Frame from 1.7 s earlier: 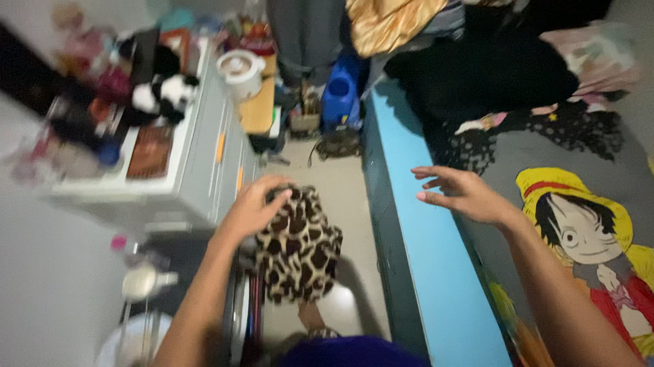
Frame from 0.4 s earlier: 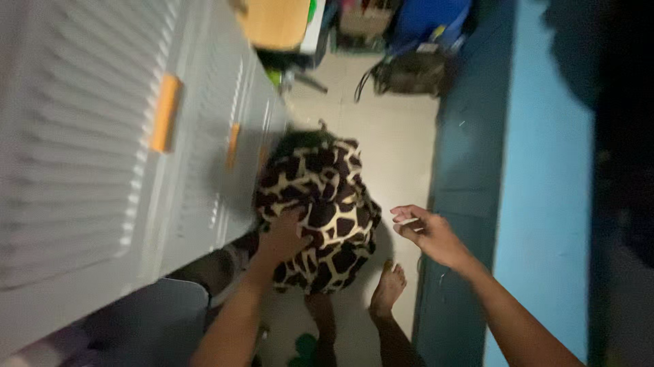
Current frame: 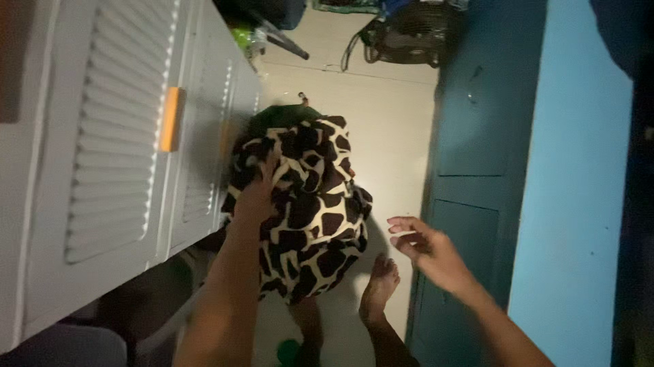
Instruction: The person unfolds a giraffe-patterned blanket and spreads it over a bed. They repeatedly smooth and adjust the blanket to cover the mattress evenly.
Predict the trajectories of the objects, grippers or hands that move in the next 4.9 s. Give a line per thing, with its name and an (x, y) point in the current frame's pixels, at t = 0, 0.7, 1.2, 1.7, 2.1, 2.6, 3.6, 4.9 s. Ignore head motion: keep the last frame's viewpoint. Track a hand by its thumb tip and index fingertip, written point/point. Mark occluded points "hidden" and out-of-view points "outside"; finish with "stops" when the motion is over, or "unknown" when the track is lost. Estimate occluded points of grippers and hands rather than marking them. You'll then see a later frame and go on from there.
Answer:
giraffe-patterned blanket: (301, 209) (322, 201) (380, 38) (453, 120) (444, 101) outside outside outside
left hand: (270, 209)/(267, 165) (337, 184)/(357, 157) unknown
right hand: (403, 244)/(395, 226) (347, 233)/(357, 173) outside outside (650, 178)/outside (600, 109)/(586, 100) unknown

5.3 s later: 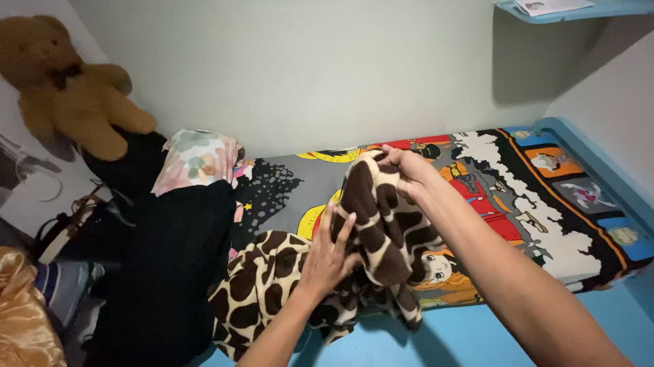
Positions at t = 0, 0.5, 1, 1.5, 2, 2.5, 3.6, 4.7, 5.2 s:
giraffe-patterned blanket: (353, 255) (331, 261) (343, 247) (367, 230) (359, 254) (326, 320) (401, 233) (430, 203) (421, 223)
left hand: (357, 258)/(352, 213) (313, 177)/(312, 175) (333, 150)/(326, 147) (311, 205)/(300, 174) (183, 244)/(181, 231) (150, 305)/(141, 310) (349, 131)/(362, 147) (327, 135)/(329, 136) (299, 144)/(311, 142)
right hand: (382, 161)/(381, 145) (356, 238)/(365, 171) (387, 164)/(379, 148) (421, 127)/(408, 121) (503, 168)/(501, 158) (484, 338)/(465, 326) (509, 176)/(488, 173) (543, 202)/(540, 211) (382, 256)/(384, 270)

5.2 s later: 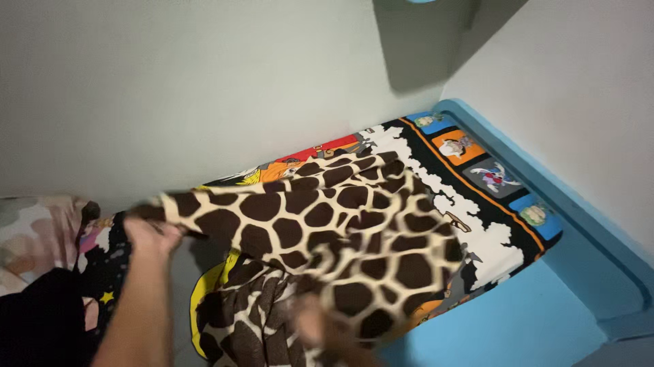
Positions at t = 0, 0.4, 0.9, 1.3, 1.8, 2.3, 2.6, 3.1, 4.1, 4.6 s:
giraffe-patterned blanket: (322, 250) (307, 256) (299, 265) (265, 247) (297, 263) (303, 259) (286, 258) (262, 263) (267, 264) (248, 234)
left hand: (146, 210)/(165, 200) (163, 235)/(156, 226) (226, 300)/(224, 298) (47, 225)/(47, 226) (301, 250)/(277, 210) (233, 214)/(233, 206) (181, 241)/(195, 249) (149, 276)/(158, 260) (154, 317)/(140, 328) (148, 290)/(158, 293)
right hand: (293, 307)/(300, 319) (287, 302)/(284, 300) (399, 282)/(412, 288) (420, 189)/(418, 169) (335, 233)/(304, 199) (292, 275)/(309, 226) (296, 278)/(288, 253) (314, 265)/(312, 266) (336, 217)/(340, 218) (321, 179)/(317, 179)

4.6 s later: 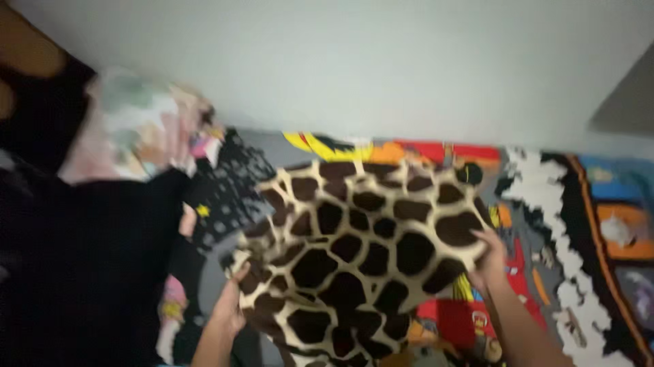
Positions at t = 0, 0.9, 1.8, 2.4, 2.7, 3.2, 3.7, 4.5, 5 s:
giraffe-patterned blanket: (358, 255) (442, 230) hidden (568, 183) (638, 200) (611, 350) hidden outside (557, 188)
left hand: (244, 265)/(251, 263) outside unknown
right hand: (479, 233)/(471, 224) outside unknown

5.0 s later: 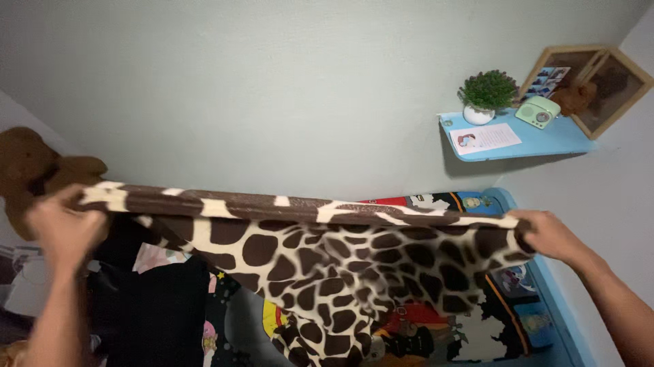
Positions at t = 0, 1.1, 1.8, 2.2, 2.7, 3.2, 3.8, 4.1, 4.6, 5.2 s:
giraffe-patterned blanket: (332, 260) (376, 248) (406, 275) (418, 297) (399, 302) (360, 292) (364, 270) (362, 286) (356, 288) (349, 284)
left hand: (98, 205)/(91, 192) (219, 183)/(223, 195) (227, 290)/(217, 270) (236, 322)/(236, 315) (266, 269)/(266, 262) (273, 265)/(270, 257) (291, 230)/(281, 215) (294, 262)/(285, 246) (276, 271)/(260, 264) (278, 255)/(274, 257)
right hand: (518, 230)/(502, 221) (566, 211)/(554, 199) (567, 231)/(558, 231) (595, 270)/(596, 272) (541, 284)/(535, 279) (477, 273)/(478, 271) (448, 228)/(458, 217) (446, 255)/(449, 244) (454, 256)/(464, 253) (441, 249)/(443, 242)

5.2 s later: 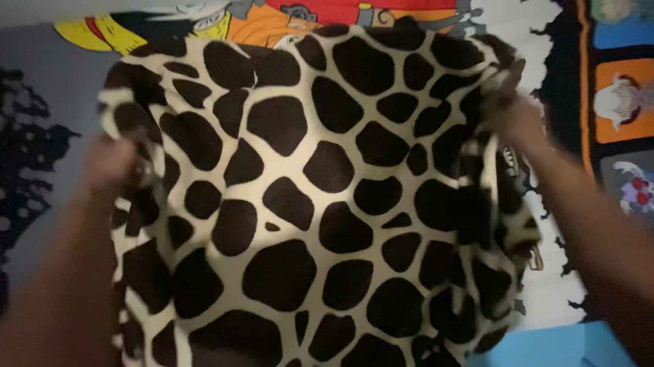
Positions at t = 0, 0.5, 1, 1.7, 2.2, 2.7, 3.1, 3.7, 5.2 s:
giraffe-patterned blanket: (317, 199) (290, 182) (206, 178) (124, 126) (148, 103) (168, 104) (70, 143) (125, 79) (155, 210)
left hand: (135, 135)/(132, 138) (106, 88)/(94, 67) (107, 96)/(81, 66) outside (72, 130)/(45, 99) (63, 121)/(61, 119) outside (83, 148)/(109, 152) outside/(64, 209)
right hand: (522, 121)/(530, 106) (361, 91)/(371, 72) (136, 102)/(124, 61) outside (45, 109)/(31, 75) (64, 160)/(54, 112) outside (42, 19)/outside (105, 228)/(107, 180)

